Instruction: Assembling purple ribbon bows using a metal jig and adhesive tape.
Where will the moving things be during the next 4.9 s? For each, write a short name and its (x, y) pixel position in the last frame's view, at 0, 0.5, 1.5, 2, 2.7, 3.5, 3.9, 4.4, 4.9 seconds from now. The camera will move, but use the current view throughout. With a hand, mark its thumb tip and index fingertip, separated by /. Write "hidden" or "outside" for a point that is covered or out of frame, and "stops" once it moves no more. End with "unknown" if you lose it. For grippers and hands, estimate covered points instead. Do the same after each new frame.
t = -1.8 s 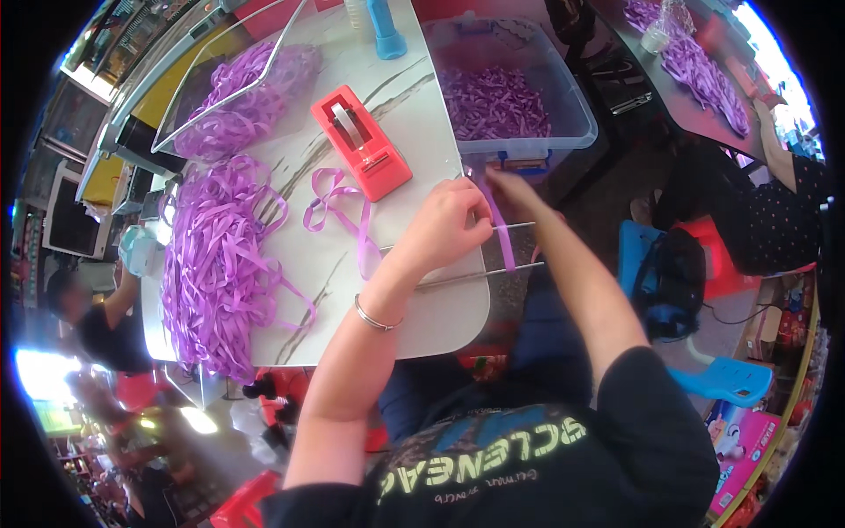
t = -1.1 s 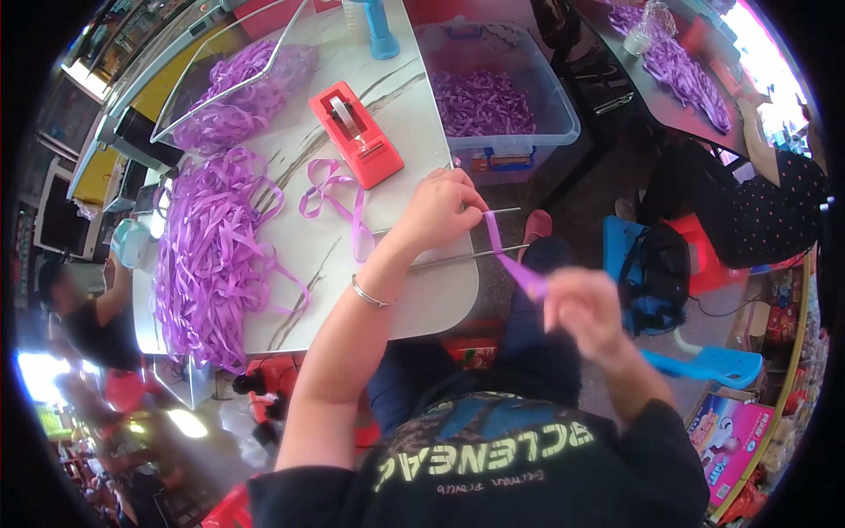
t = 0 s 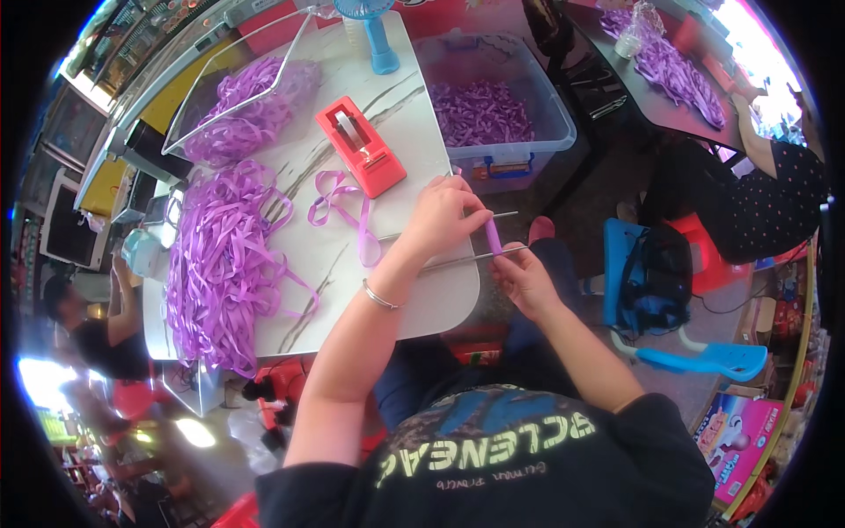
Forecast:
purple ribbon: (492, 236) (491, 236) (493, 242) (492, 239) (497, 253) (494, 240) (499, 250) (498, 246) (495, 240)
piece of clear tape: hidden hidden hidden (359, 140) (382, 165) (421, 182) (483, 235) (495, 237) hidden
left hand: (485, 215)/(478, 213) (462, 257)/(488, 260) (486, 277)/(495, 269) (489, 279)/(496, 267) (492, 279)/(496, 267) (495, 280)/(496, 266) (492, 282)/(496, 263) (490, 283)/(494, 267) (487, 286)/(492, 271)
right hand: (501, 255)/(497, 253) (497, 261)/(494, 269) (434, 139)/(425, 145) (367, 142)/(371, 147) (384, 174)/(391, 178) (425, 174)/(437, 179) (488, 235)/(500, 234) (496, 237)/(510, 229) (504, 217)/(493, 221)

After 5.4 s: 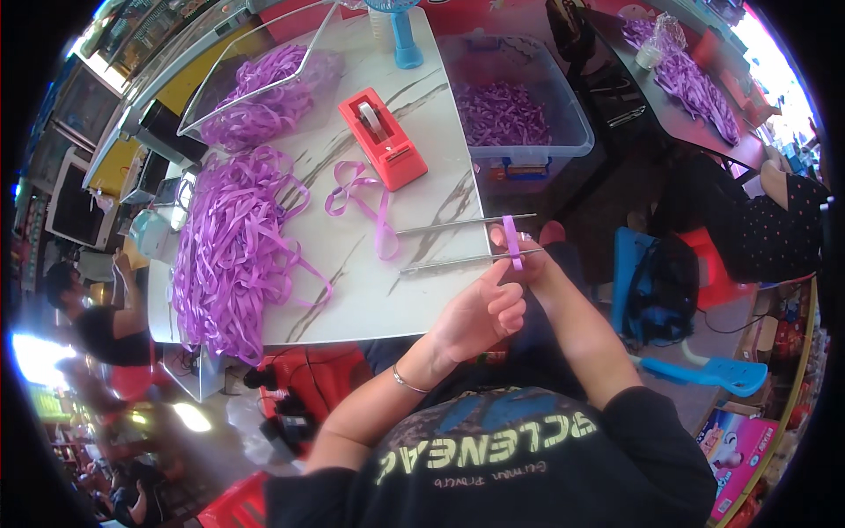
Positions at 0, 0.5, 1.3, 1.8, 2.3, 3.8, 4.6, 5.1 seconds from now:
purple ribbon: (512, 242) (512, 241) (513, 243) (512, 243) (512, 242) (512, 240) (580, 282) (550, 302)
purple ribbon: (363, 197) (363, 197) (363, 197) (363, 197) (363, 197) (363, 197) (335, 185) (446, 390)
right hand: (507, 236)/(488, 241) (515, 230)/(506, 241) (518, 236)/(516, 244) (501, 238)/(497, 252) (526, 228)/(523, 243) (508, 228)/(496, 227) (581, 273)/(575, 267) (554, 301)/(549, 295)

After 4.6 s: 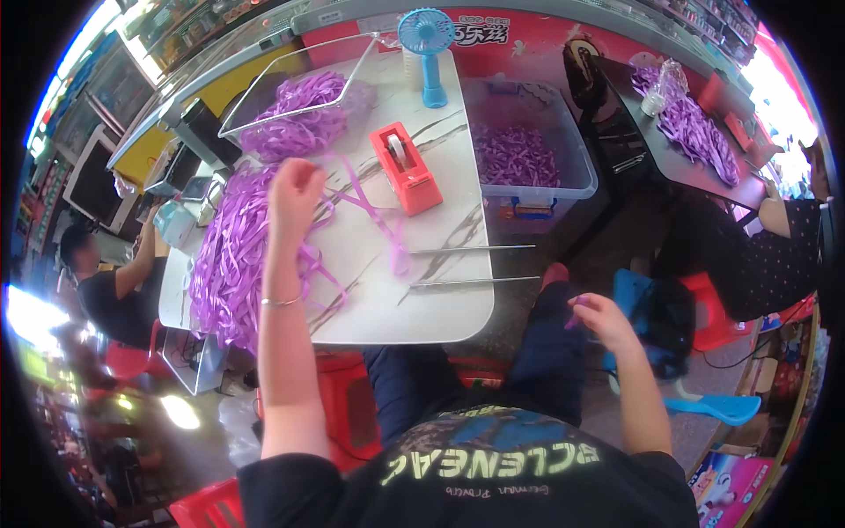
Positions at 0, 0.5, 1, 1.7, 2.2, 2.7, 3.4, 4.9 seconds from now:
purple ribbon: (576, 314) (547, 333) hidden hidden hidden hidden hidden hidden
purple ribbon: (362, 205) (444, 382) (520, 348) (524, 317) (528, 314) (536, 312) (534, 303) (533, 316)
left hand: (323, 174)/(317, 172) (418, 377)/(425, 358) (506, 340)/(504, 335) (511, 320)/(521, 309) (516, 306)/(536, 312) (535, 298)/(544, 307) (524, 255)/(541, 269) (519, 316)/(513, 323)
right hand: (577, 306)/(572, 301) (550, 332)/(546, 327) (576, 137)/(574, 130) (532, 310)/(528, 297) (546, 308)/(540, 297) (565, 289)/(561, 279) (533, 370)/(530, 367) (576, 290)/(559, 290)

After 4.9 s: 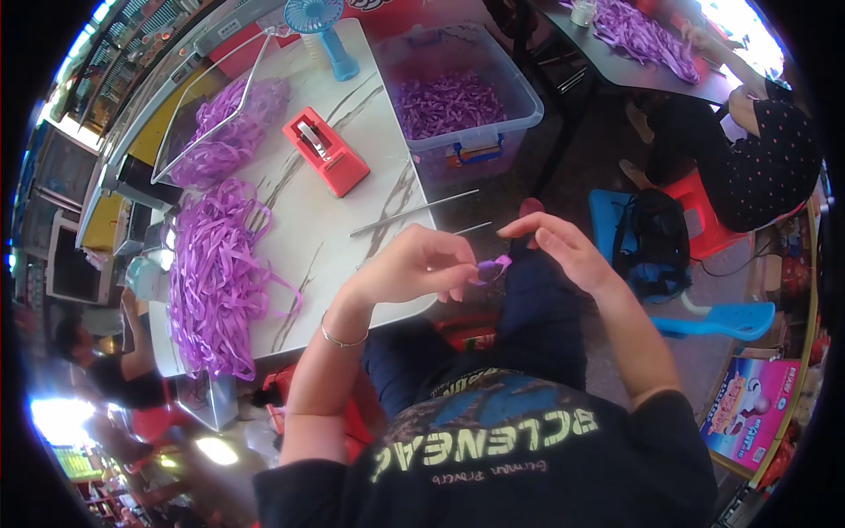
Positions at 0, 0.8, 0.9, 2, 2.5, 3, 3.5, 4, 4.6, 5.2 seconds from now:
purple ribbon: (491, 268) (493, 256) (499, 254) (464, 229) (476, 272) (489, 303) (492, 304) (496, 309) (506, 294) (492, 305)
left hand: (471, 274)/(468, 283) (473, 224)/(482, 222) (471, 212)/(479, 209) (457, 195)/(447, 194) (450, 194)/(445, 193) stops
right hand: (534, 228)/(516, 233) (521, 244)/(514, 251) (523, 242)/(517, 248) (475, 235)/(465, 236) (506, 343)/(500, 343) (524, 404)/(512, 403) (524, 400)/(514, 395) (530, 416)/(515, 410) (550, 426)/(533, 405) (528, 403)/(517, 408)

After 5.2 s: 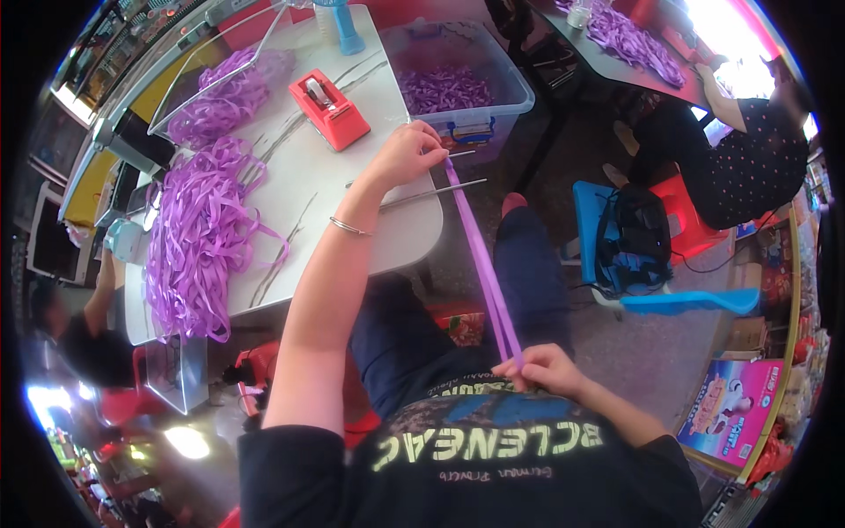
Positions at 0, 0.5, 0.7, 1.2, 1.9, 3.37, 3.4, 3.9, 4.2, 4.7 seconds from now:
purple ribbon: (485, 265) (490, 269) (508, 251) (444, 92) (465, 194) (471, 220) (471, 218) (451, 152) (450, 163) (458, 188)
right hand: (522, 371)/(510, 376) (540, 382)/(519, 375) (586, 365)/(551, 340) (432, 5)/(413, 16) (435, 164)/(430, 177) (518, 294)/(495, 299) (519, 293)/(495, 298) (449, 94)/(437, 112) (438, 117)/(434, 134) (465, 202)/(459, 207)

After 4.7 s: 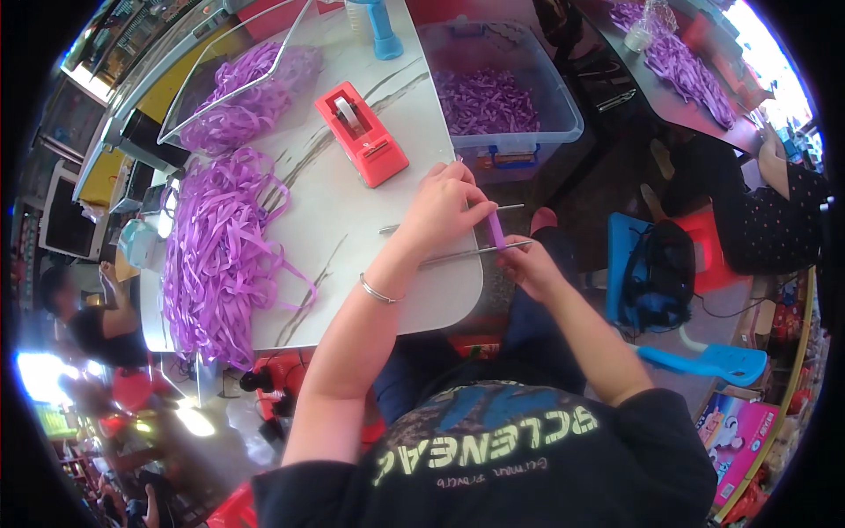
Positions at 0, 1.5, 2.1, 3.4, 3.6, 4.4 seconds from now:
piece of clear tape: hidden hidden (364, 129) (381, 154) (397, 161) (488, 230)
left hand: (488, 209)/(481, 205) (491, 275)/(500, 261) (493, 280)/(505, 257) stops
right hand: (501, 243)/(495, 246) (529, 212)/(522, 229) (369, 129)/(375, 135) (390, 157)/(409, 154) (407, 159)/(425, 158) (496, 229)/(507, 224)

